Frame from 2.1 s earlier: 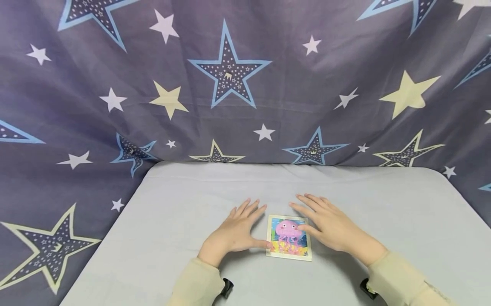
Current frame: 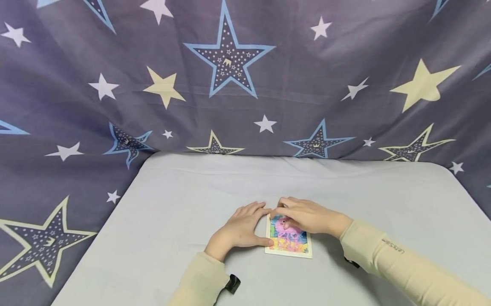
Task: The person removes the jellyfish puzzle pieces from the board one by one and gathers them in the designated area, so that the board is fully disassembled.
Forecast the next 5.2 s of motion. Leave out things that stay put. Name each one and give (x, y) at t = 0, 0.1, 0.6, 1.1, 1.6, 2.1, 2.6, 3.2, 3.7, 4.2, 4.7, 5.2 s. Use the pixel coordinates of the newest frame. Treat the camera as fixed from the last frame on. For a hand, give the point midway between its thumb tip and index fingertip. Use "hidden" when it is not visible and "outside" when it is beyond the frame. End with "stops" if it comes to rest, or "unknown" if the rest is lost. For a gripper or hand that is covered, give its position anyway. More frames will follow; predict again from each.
blue and pink corner puzzle piece, left of jellyfish head: (277, 221) (277, 221) (277, 220) (278, 219) (277, 218) (282, 217) (304, 203) (319, 191) stops
right hand: (272, 221) (272, 222) (272, 217) (272, 218) (272, 217) (276, 213) (301, 198) (315, 186) (313, 186) (311, 185) (295, 200) (283, 215)

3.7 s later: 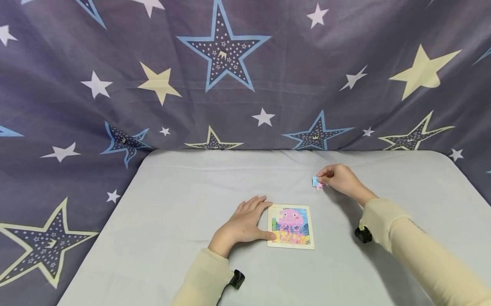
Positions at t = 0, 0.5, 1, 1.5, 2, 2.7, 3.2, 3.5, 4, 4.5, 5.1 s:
right hand: (313, 179) (311, 178) (295, 194) (284, 209) (280, 215) stops

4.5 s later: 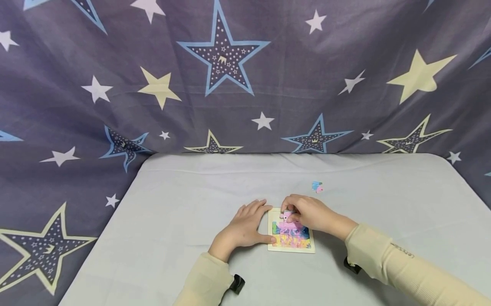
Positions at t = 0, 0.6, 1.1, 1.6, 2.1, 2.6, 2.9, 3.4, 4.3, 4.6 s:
pink puzzle piece with jellyfish eyes: (288, 217) (288, 217) (288, 217) (288, 216) (301, 208) (325, 193) (330, 188) stops
right hand: (281, 215) (280, 215) (280, 216) (281, 214) (295, 206) (317, 192) (323, 187) (323, 185) (317, 188) (305, 202)

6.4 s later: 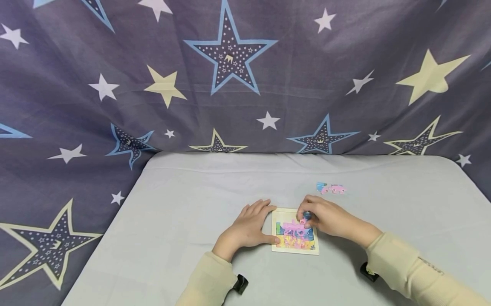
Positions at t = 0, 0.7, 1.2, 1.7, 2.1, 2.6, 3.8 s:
blue and pink corner puzzle piece, right of jellyfish head: (306, 218) (306, 217) (308, 218) (323, 214) (341, 208) (354, 199) (354, 191)
right hand: (296, 223) (297, 218) (301, 216) (318, 211) (334, 202) (347, 192) (344, 185)

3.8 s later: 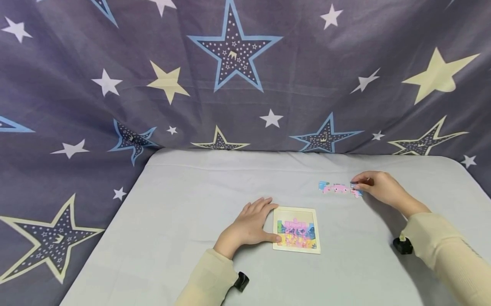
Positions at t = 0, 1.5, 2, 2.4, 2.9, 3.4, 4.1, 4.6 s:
right hand: (347, 184) (303, 210) (284, 220) (280, 224) stops

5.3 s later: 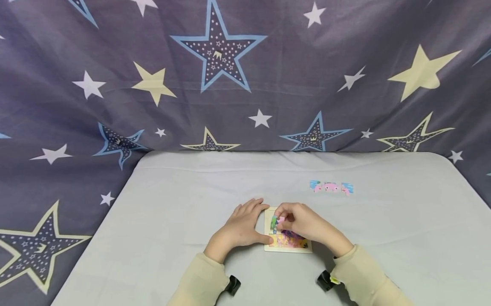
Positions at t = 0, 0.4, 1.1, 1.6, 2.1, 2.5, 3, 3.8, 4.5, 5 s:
green, blue and pink edge puzzle piece: (277, 224) (289, 213) (314, 199) stops
right hand: (272, 223) (284, 213) (309, 197) (311, 195) (310, 196) (306, 197) (291, 212) (280, 225) stops

